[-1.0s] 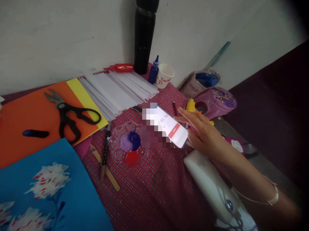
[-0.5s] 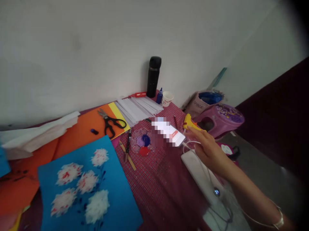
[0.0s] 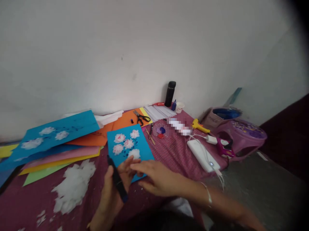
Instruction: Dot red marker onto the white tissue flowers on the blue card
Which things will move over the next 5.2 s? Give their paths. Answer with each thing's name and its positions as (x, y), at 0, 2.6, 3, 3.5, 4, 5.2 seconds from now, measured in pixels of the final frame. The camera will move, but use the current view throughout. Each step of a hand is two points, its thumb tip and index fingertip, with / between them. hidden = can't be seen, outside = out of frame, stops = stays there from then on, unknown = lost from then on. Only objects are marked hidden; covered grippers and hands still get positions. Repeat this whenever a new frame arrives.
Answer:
black marker with blue end: (117, 180) (147, 138) (145, 138) (148, 140) (147, 141) (147, 149)
left hand: (112, 163)/(129, 160) (57, 187)/(53, 201) (50, 175)/(43, 184) (109, 181)/(112, 171) (120, 185)/(122, 187) (114, 173)/(110, 184)
right hand: (139, 183)/(127, 169) (150, 134)/(151, 137) (150, 134)/(149, 136) (147, 135)/(150, 139) (148, 136)/(152, 138) (145, 146)/(145, 148)

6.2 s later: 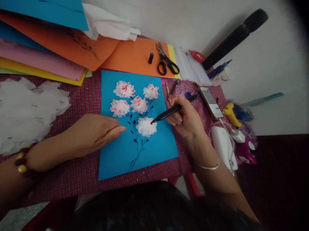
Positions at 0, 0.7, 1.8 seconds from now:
black marker with blue end: (174, 109) (178, 107) (179, 100)
right hand: (179, 92)/(172, 107) (181, 91)/(176, 104) (185, 89)/(175, 99)

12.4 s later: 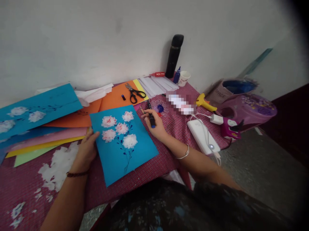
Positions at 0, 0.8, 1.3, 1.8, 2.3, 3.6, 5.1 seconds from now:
black marker with blue end: (151, 116) (155, 113) (145, 123) (144, 124) (144, 124) (139, 127) (136, 130)
blue card with five tissue flowers: hidden (123, 132) (131, 135) (132, 138) (132, 138) (129, 148) (129, 148)
right hand: (146, 118)/(144, 113) (153, 111)/(149, 111) (143, 120)/(143, 123) (141, 125)/(142, 124) (140, 121)/(146, 126) (138, 126)/(140, 126) (135, 131)/(137, 127)

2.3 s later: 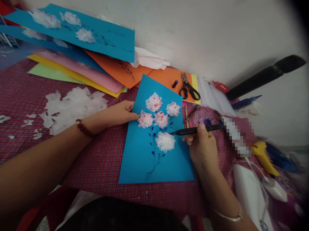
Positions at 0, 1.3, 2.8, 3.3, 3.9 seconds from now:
black marker with blue end: (198, 130) (200, 130) (193, 131) (191, 131) (190, 132)
blue card with five tissue flowers: (158, 132) (156, 142) stops
left hand: (139, 119)/(143, 112) (167, 128)/(160, 128) (162, 129)/(156, 131) (165, 131)/(162, 131) (163, 130)/(156, 132)
right hand: (200, 122)/(194, 132) (206, 130)/(197, 130) (195, 131)/(192, 128) (193, 130)/(189, 129) (190, 132)/(187, 130)

